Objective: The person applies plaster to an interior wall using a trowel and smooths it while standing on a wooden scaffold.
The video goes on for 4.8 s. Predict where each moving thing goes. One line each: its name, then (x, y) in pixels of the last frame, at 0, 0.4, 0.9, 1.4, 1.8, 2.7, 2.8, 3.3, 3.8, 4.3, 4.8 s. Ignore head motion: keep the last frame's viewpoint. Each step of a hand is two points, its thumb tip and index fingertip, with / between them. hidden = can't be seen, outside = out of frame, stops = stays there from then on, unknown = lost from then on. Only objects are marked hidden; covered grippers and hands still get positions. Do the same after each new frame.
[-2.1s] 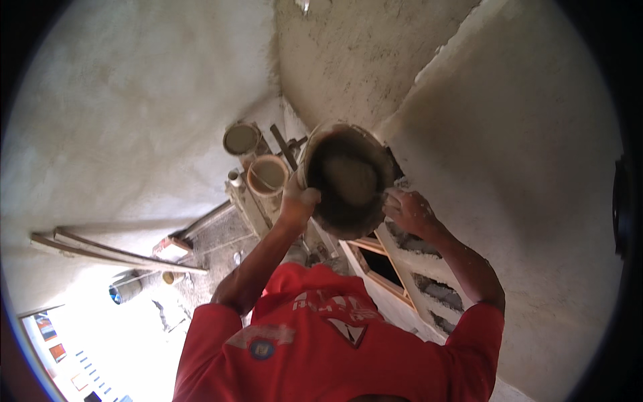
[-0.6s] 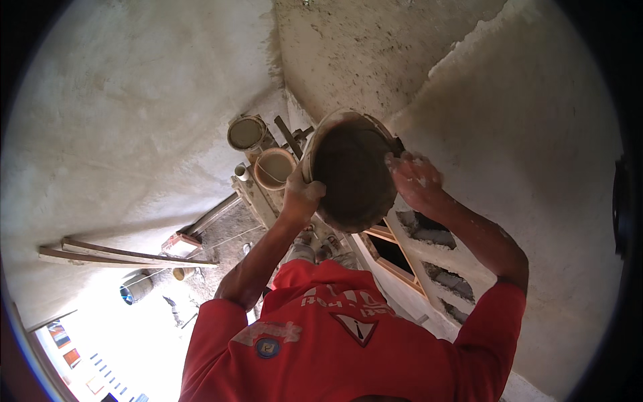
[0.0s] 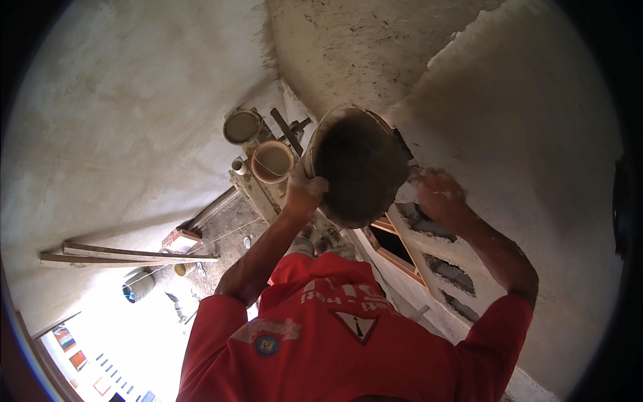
plaster-coated white bucket: (357, 167) (348, 154) (325, 152) (303, 160) (326, 157) (342, 157) (342, 157) (337, 164) (383, 192) (402, 188) (388, 183)
wooden-handled trowel: (390, 179) (360, 169) (369, 81) hidden (385, 121) (371, 148) (385, 126) hidden (447, 163) (401, 207) (427, 169)
left hand: (323, 182)/(325, 156) (316, 172)/(316, 147) (295, 170)/(292, 144) (278, 185)/(275, 159) (297, 176)/(292, 145) (309, 169)/(310, 139) (306, 171)/(306, 143) (303, 191)/(297, 158) (348, 201)/(347, 171) (371, 194)/(372, 166) (347, 193)/(345, 157)
right hand: (420, 187)/(417, 175) (386, 192)/(386, 171) (440, 123)/(436, 77) unknown

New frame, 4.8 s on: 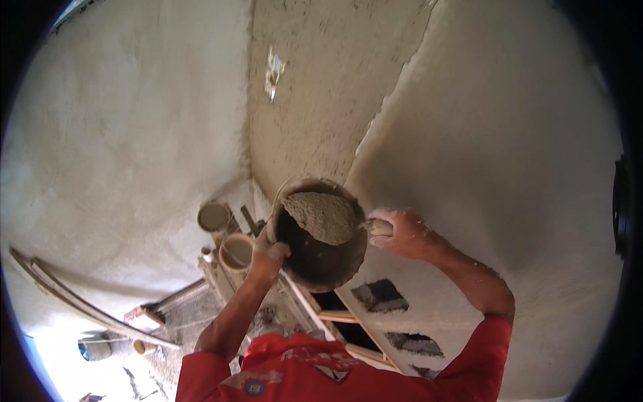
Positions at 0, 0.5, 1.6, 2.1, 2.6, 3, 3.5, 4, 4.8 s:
plaster-coated white bucket: (318, 241) (279, 221) (309, 222) (290, 211) (249, 201) (241, 216) (270, 204) (288, 205) (250, 185)
wooden-handled trowel: (341, 221) (363, 21) (332, 241) (302, 219) (260, 102) outside (297, 185) (299, 232) (281, 10)
left hand: (284, 248)/(284, 223) (250, 243)/(249, 219) (282, 226)/(282, 201) (258, 225)/(261, 203) (220, 224)/(218, 197) (217, 236)/(214, 213) (245, 215)/(245, 191) (262, 211)/(263, 190) (221, 208)/(219, 183)
right hand: (375, 238)/(373, 216) (425, 29)/(424, 20) (350, 248)/(345, 236) (324, 239)/(321, 222) (314, 107)/(314, 82) outside (333, 194)/(326, 181) (315, 241)/(312, 225) (333, 23)/(329, 8)

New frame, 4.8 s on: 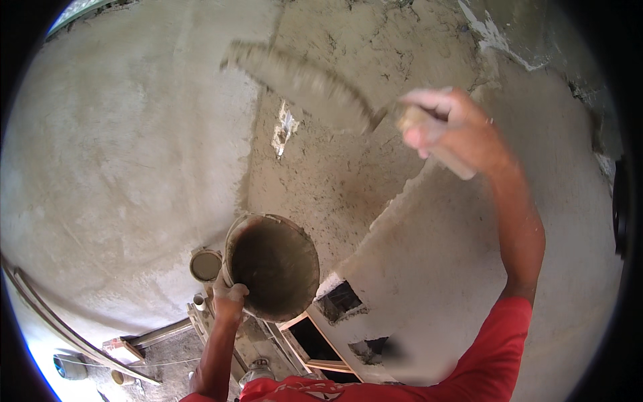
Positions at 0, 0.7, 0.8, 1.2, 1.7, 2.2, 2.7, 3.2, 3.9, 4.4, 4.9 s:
plaster-coated white bucket: (272, 267) (292, 283) (304, 276) (319, 280) (310, 273) (276, 269) (271, 284) (316, 284) (326, 278) (298, 274) (293, 290)
wooden-handled trowel: (344, 104) (354, 233) (346, 255) (335, 296) (319, 281) (355, 97) (439, 47) (340, 268) (335, 288) (439, 114) (469, 63)
left hand: (243, 289)/(239, 262) (263, 296)/(261, 271) (273, 288)/(274, 261) (290, 287)/(291, 264) (276, 289)/(276, 265) (245, 291)/(241, 260) (244, 303)/(241, 279) (287, 293)/(288, 266) (290, 290)/(290, 266) (264, 296)/(263, 266) (263, 307)/(261, 280)
right hand: (404, 141)/(391, 110) (396, 233)/(387, 216) (381, 260)/(372, 244) (352, 304)/(346, 292) (349, 298)/(347, 280) (420, 132)/(406, 104) (469, 92)/(476, 76) (370, 277)/(364, 268) (363, 308)/(361, 289) (492, 171)/(480, 133) (498, 105)/(504, 85)

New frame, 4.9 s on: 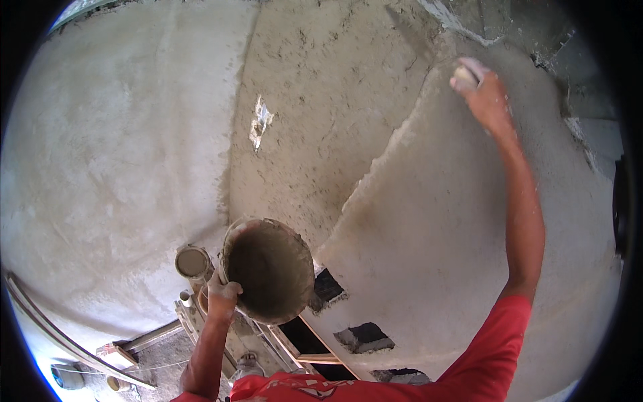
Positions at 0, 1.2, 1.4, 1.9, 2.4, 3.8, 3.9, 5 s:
plaster-coated white bucket: (267, 270) (278, 269) (279, 273) (282, 270) (281, 274) (285, 265) (287, 265) (237, 199)
wooden-handled trowel: (424, 46) (281, 274) (297, 289) (296, 268) (291, 287) (309, 256) (311, 261) (259, 181)
left hand: (239, 287)/(237, 262) (249, 281)/(250, 259) (249, 287)/(250, 265) (257, 282)/(256, 264) (258, 285)/(254, 266) (262, 276)/(259, 251) (263, 276)/(260, 251) (211, 215)/(211, 199)
right hand: (455, 82)/(462, 63) (309, 289)/(299, 279) (328, 283)/(319, 275) (317, 274)/(314, 266) (309, 298)/(304, 288) (320, 269)/(318, 262) (321, 273)/(318, 266) (286, 200)/(291, 183)

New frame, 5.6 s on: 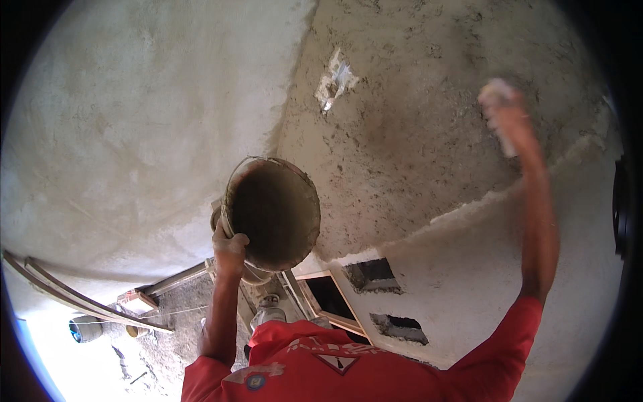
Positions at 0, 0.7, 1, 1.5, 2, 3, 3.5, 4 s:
plaster-coated white bucket: (271, 213) (329, 229) (334, 230) (344, 239) (348, 240) (322, 263) (380, 283) (393, 275)
wooden-handled trowel: (474, 76) (339, 217) (347, 249) (341, 260) (350, 245) (514, 192) (389, 272) (419, 258)
left hand: (240, 238)/(236, 213) (295, 241)/(299, 215) (298, 241)/(301, 214) (315, 252)/(315, 221) (313, 254)/(315, 228) (296, 284)/(292, 266) (350, 301)/(350, 275) (365, 294)/(363, 264)
right hand: (474, 102)/(482, 88) (364, 234)/(365, 218) (373, 259)/(367, 242) (357, 271)/(355, 263) (369, 268)/(375, 252) (514, 220)/(522, 202) (405, 293)/(404, 281) (429, 281)/(430, 271)

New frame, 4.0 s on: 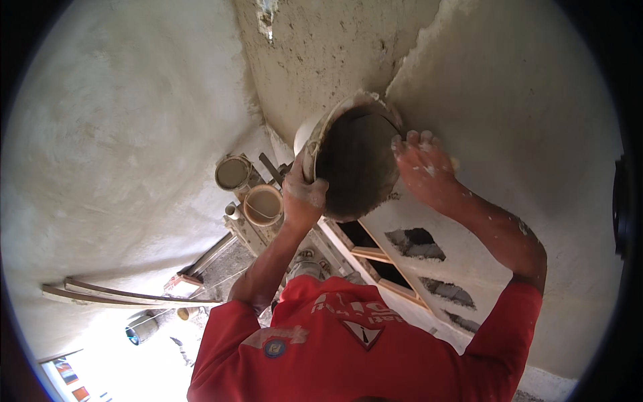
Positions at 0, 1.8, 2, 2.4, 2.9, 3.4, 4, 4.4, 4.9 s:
plaster-coated white bucket: (352, 158) (313, 186) (330, 195) (332, 217) (292, 221) (302, 217) (322, 232) (333, 235) (336, 240)
wooden-handled trowel: (384, 136) outside (451, 85) (390, 91) (381, 18) outside hidden (470, 79) outside
left hand: (319, 182)/(312, 150) (283, 223)/(272, 198) (303, 230)/(290, 202) (305, 251)/(293, 222) (274, 253)/(260, 227) (281, 247)/(270, 224) (299, 261)/(287, 238) (309, 266)/(297, 239) (315, 270)/(304, 242)
right hand: (404, 164)/(403, 151) (530, 10)/outside (497, 103)/(488, 75) (431, 117)/(427, 101) (410, 23)/(418, 25) unknown

